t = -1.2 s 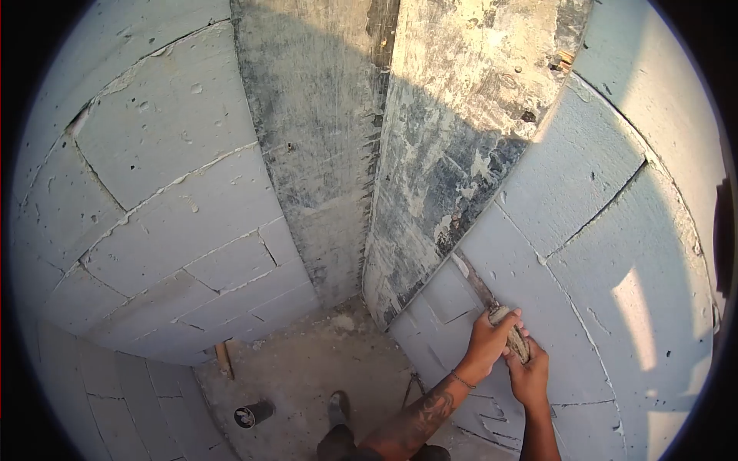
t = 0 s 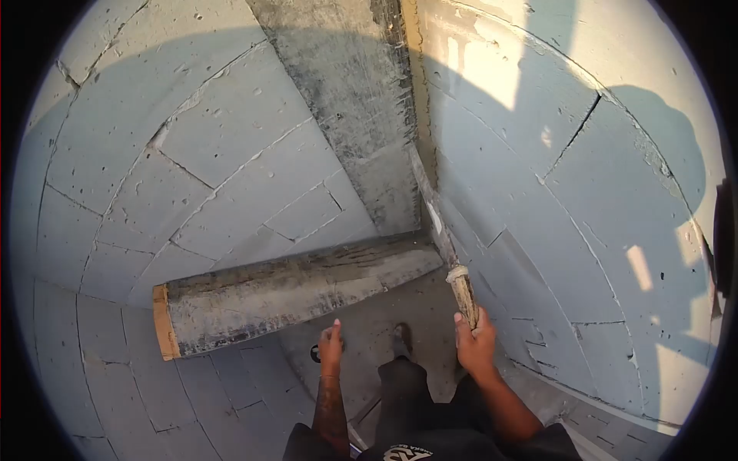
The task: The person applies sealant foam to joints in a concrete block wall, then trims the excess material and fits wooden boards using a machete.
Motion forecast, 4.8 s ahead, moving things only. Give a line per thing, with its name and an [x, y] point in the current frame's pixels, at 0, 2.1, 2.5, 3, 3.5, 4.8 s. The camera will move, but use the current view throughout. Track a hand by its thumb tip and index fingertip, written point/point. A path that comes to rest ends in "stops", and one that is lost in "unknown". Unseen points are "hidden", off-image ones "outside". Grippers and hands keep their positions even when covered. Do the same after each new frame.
machete with pale handle: [451, 256] hidden [426, 309] [457, 304] [496, 319] [472, 325]
long stained board with orange end: [306, 294] [306, 294] [275, 298] [271, 274] [257, 276] [167, 394]

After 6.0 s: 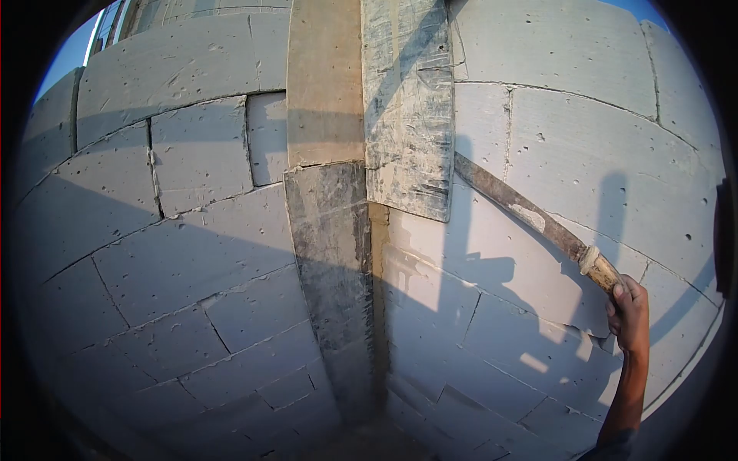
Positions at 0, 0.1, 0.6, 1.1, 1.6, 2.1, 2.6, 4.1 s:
machete with pale handle: [548, 228] [553, 224] [570, 238] [558, 211] [497, 250] [589, 212] [562, 146] [518, 77]
right hand: [619, 281]/[609, 285] [625, 272]/[616, 278] [636, 297]/[635, 297] [618, 261]/[617, 260] [510, 367]/[545, 315] [639, 310]/[641, 278] [627, 204]/[619, 196] [576, 126]/[574, 123]

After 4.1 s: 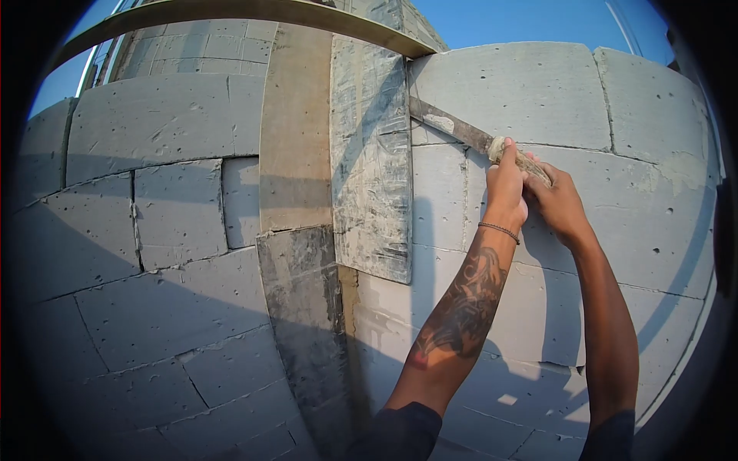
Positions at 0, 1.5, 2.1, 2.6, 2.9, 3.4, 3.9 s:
machete with pale handle: [470, 136] [486, 190] [431, 259] [408, 269] [410, 273] [520, 221] [426, 82]
left hand: [506, 138]/[519, 148] [533, 223]/[553, 242] [450, 263]/[469, 267] [428, 274]/[448, 281] [428, 282]/[453, 293] [395, 219]/[353, 196] [398, 224]/[362, 194]
right hand: [526, 176]/[526, 172] [549, 275]/[553, 261] [473, 292]/[478, 280] [442, 310]/[456, 295] [444, 320]/[457, 307] [611, 293]/[610, 286] [483, 90]/[486, 103]

